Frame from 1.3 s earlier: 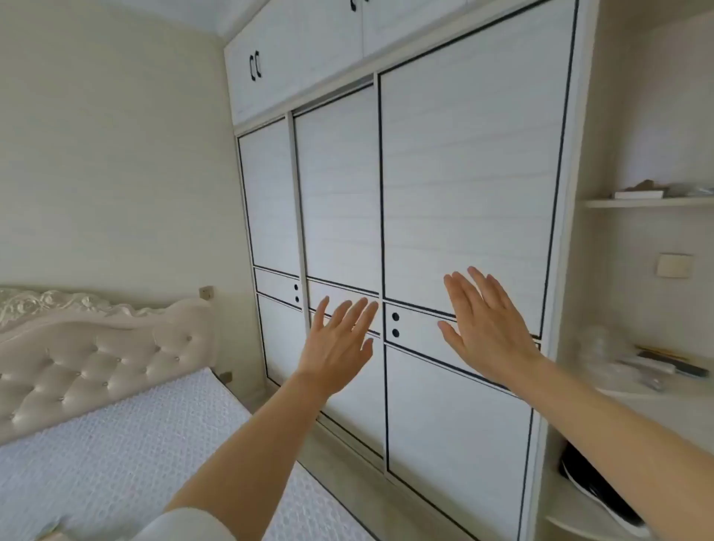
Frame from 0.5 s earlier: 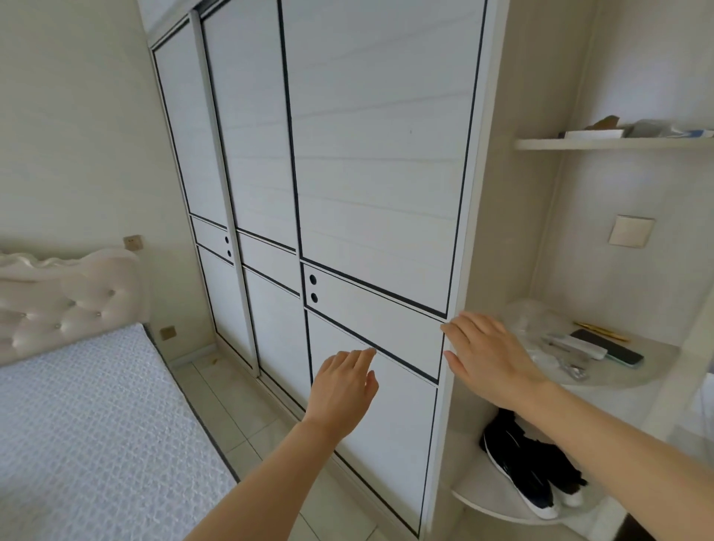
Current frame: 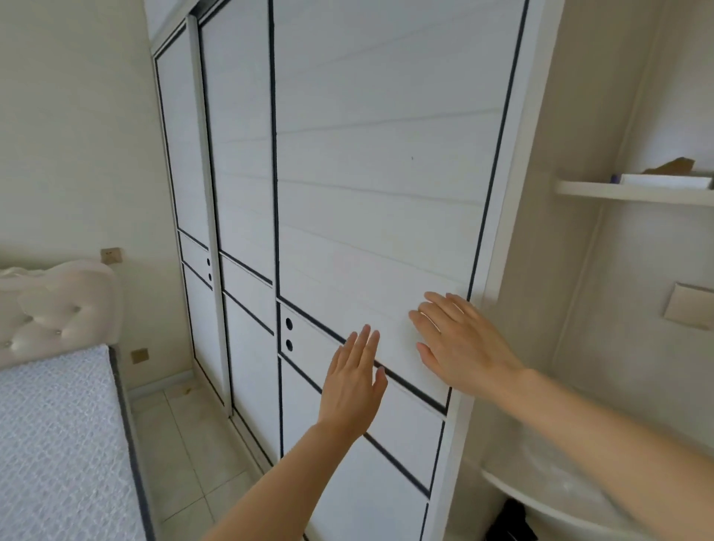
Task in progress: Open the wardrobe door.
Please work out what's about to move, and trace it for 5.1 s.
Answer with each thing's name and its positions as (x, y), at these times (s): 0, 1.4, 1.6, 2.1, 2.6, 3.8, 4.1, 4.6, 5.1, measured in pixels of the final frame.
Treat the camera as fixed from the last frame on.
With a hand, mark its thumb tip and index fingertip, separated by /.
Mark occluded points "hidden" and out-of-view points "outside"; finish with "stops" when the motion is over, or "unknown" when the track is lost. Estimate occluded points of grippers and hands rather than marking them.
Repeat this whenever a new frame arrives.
white sliding wardrobe door with black trim: (366, 240) (365, 237) (359, 234) (329, 227) (296, 220) (253, 207) (250, 206) (246, 205) (249, 237)
left hand: (378, 362)/(372, 325) (410, 310)/(392, 289) (401, 306)/(384, 287) (359, 286)/(343, 270) (318, 268)/(305, 254) (263, 242)/(256, 234) (262, 243)/(254, 234) (259, 242)/(257, 232) (292, 265)/(297, 257)
right hand: (425, 345)/(423, 317) (408, 289)/(392, 254) (398, 286)/(382, 254) (354, 270)/(339, 242) (312, 253)/(299, 229) (257, 231)/(248, 212) (256, 231)/(247, 212) (249, 230)/(245, 221) (325, 261)/(325, 255)

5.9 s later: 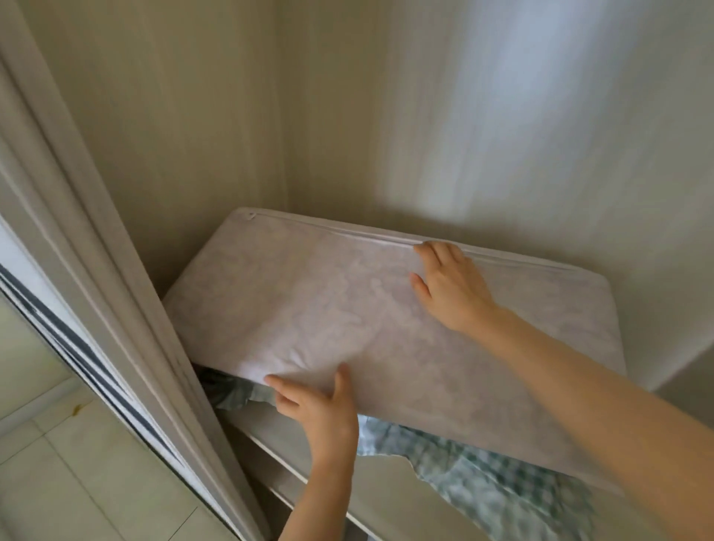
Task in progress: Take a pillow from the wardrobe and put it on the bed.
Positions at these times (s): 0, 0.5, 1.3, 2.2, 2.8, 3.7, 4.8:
gray pillow with blue quilted panel: (390, 329) (385, 332) (407, 301) (362, 359) outside outside outside
left hand: (343, 364)/(270, 373) (348, 357)/(269, 372) (355, 314)/(247, 294) unknown
right hand: (415, 275)/(422, 250) (403, 252)/(424, 240) (486, 201)/(504, 218) (663, 348)/(627, 331) unknown

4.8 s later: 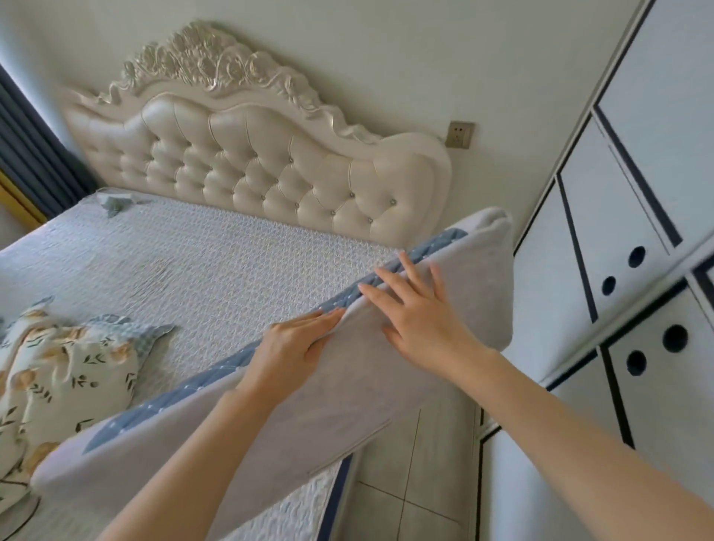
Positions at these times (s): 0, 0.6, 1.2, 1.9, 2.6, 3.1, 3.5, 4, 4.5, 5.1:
gray pillow with blue quilted panel: (318, 390) (328, 323) (336, 260) (338, 289) (345, 332) (340, 344) (337, 340) (303, 276) (297, 278) (292, 277)
left hand: (319, 337)/(336, 314) (334, 248)/(345, 241) (334, 203)/(338, 197) (343, 232)/(321, 227) (330, 301)/(305, 297) (333, 304)/(308, 319) (333, 296)/(315, 330) (303, 253)/(272, 257) (318, 266)/(298, 289) (322, 265)/(309, 287)
right hand: (384, 322)/(363, 277) (367, 253)/(368, 243) (366, 206)/(362, 201) (360, 232)/(356, 225) (347, 271)/(339, 262) (346, 279)/(335, 266) (344, 275)/(346, 257) (307, 226)/(306, 214) (347, 243)/(355, 229) (349, 244)/(368, 244)

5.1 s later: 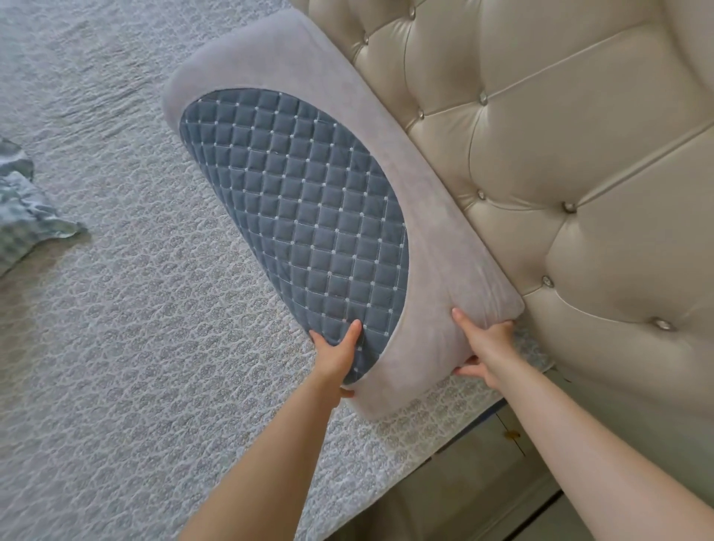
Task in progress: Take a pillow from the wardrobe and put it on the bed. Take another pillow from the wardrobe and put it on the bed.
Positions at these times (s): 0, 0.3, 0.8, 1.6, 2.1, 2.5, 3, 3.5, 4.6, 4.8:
left hand: (360, 321)/(314, 327) (356, 344)/(318, 331) (348, 420)/(345, 399) outside unknown
right hand: (450, 309)/(493, 316) (454, 322)/(488, 324) (402, 407)/(397, 375) outside unknown

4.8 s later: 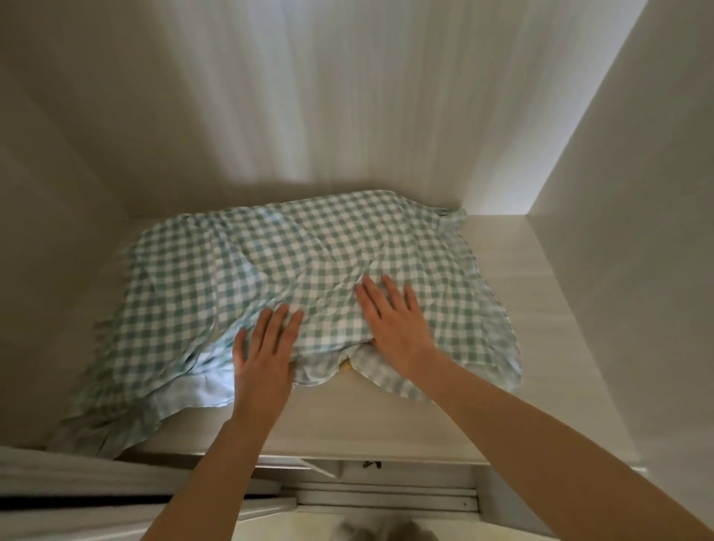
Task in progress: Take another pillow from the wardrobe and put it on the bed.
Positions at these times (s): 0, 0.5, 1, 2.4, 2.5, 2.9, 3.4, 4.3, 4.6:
floral pillow with green gingham back: (301, 292) (301, 291) (304, 282) (349, 299) (352, 325) (380, 376) (383, 390) (414, 435) (411, 482)
left hand: (289, 372)/(292, 316) (279, 362)/(285, 324) (272, 320)/(284, 292) (387, 250)/(333, 242) (389, 249)/(336, 235) (342, 318)/(341, 282) (332, 360)/(318, 334) (368, 458)/(277, 468) outside
right hand: (368, 334)/(361, 281) (381, 344)/(367, 308) (391, 316)/(388, 285) (405, 207)/(449, 231) (412, 201)/(452, 235) (462, 267)/(466, 291) (398, 304)/(400, 279) (425, 324)/(438, 312) (461, 349)/(460, 346)

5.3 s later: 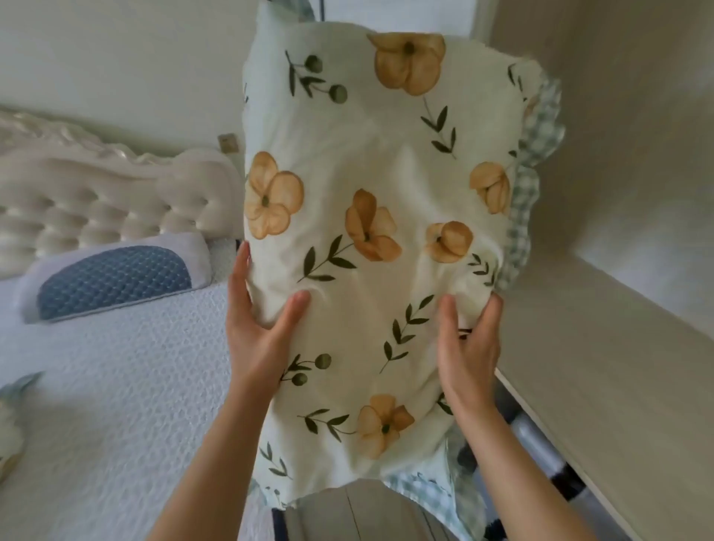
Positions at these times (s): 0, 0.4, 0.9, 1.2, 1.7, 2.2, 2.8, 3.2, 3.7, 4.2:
floral pillow with green gingham back: (379, 268) (243, 292) (211, 314) (230, 292) (225, 254) (188, 213) (177, 198) (165, 201) (143, 225) (154, 240)
left hand: (306, 290)/(246, 242) (182, 318)/(113, 284) (163, 321)/(112, 309) (193, 294)/(148, 291) (196, 247)/(159, 245) (163, 199)/(132, 195) (158, 184)/(139, 181) (164, 196)/(153, 188) (150, 212)/(146, 206) (144, 248)/(131, 243)
right hand: (448, 296)/(472, 281) (290, 306)/(343, 270) (254, 315)/(279, 277) (265, 286)/(277, 255) (251, 251)/(261, 230) (216, 214)/(226, 203) (198, 201)/(214, 197) (181, 187)/(171, 166) (174, 208)/(163, 199) (173, 218)/(166, 214)

